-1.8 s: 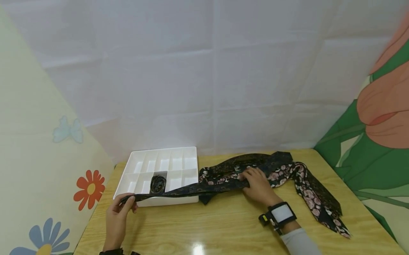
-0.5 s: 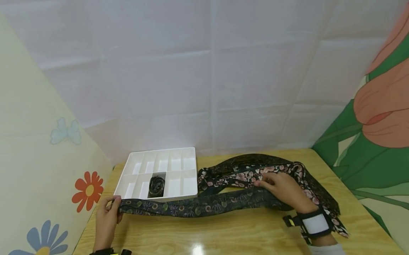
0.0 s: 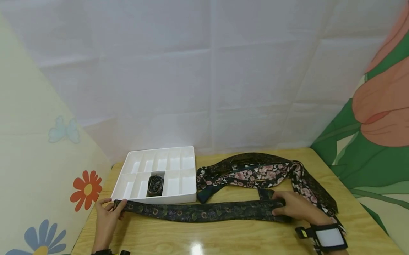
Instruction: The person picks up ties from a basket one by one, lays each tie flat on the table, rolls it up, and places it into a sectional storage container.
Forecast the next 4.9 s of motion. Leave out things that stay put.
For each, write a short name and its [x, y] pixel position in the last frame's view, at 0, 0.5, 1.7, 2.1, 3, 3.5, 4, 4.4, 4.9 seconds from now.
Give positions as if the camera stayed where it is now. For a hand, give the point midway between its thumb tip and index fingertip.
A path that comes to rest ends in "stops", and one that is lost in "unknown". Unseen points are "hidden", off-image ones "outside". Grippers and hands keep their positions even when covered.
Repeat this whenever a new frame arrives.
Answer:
dark patterned tie: [208, 212] [210, 216] [216, 215] [217, 213] [219, 212] [221, 212] [218, 212] [244, 209] [237, 211]
left hand: [125, 200] [128, 210] [122, 213] [117, 215] [122, 215] [133, 212] [138, 212] [143, 210] [149, 211]
right hand: [279, 208] [290, 209] [302, 208] unknown

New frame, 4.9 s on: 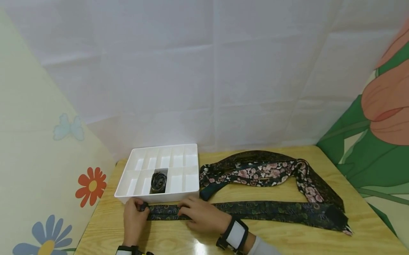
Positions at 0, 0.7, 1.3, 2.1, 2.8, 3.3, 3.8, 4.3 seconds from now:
left hand: [152, 208] [160, 207] [168, 208] [171, 214] [176, 216] [178, 218] [184, 216] [187, 216]
right hand: [190, 220] [187, 221] [176, 220] [172, 213] [177, 214] [179, 217] [182, 214] [188, 215]

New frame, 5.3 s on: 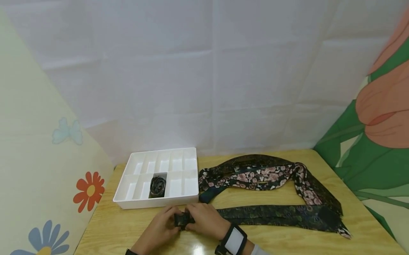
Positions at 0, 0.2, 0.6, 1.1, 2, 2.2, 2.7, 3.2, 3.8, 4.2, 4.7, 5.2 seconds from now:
left hand: [189, 223] [190, 223] [192, 222] [195, 224] [197, 221] [200, 221] [202, 223] stops
right hand: [192, 223] [191, 223] [193, 222] [195, 223] [200, 221] [200, 221] [202, 224] [202, 224] [202, 225] [203, 224] stops

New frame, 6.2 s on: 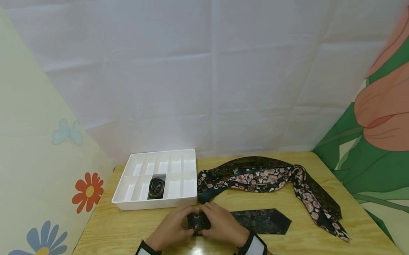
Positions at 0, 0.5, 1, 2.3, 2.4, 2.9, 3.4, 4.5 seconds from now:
dark patterned tie: [243, 218] [199, 224] [199, 223] [201, 223] [201, 223] [202, 223] stops
left hand: [206, 223] [207, 226] [207, 225] [209, 225] [209, 224] [210, 225] [210, 226] [212, 228]

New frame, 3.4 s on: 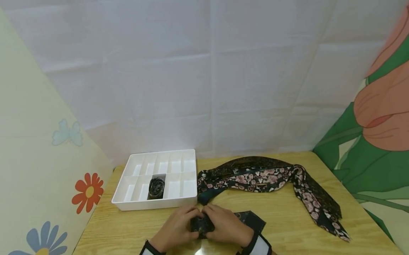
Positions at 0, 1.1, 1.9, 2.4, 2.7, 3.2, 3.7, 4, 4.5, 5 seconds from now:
left hand: [210, 226] [212, 228] [214, 228] [215, 227] [215, 228] [217, 229] [216, 228] [218, 227] [210, 216] [213, 215]

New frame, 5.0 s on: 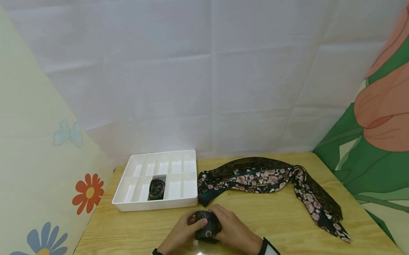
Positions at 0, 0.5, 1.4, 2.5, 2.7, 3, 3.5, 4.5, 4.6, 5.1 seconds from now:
dark patterned tie: [207, 226] [205, 219] [185, 202] [170, 179] [170, 179] [171, 179] [173, 182] stops
left hand: [214, 216] [213, 213] [195, 200] [178, 177] [179, 178] [180, 180] [182, 183] stops
right hand: [214, 225] [213, 216] [211, 198] [203, 190] [203, 190] [203, 190] [203, 190] [203, 190] [203, 190] [221, 185]

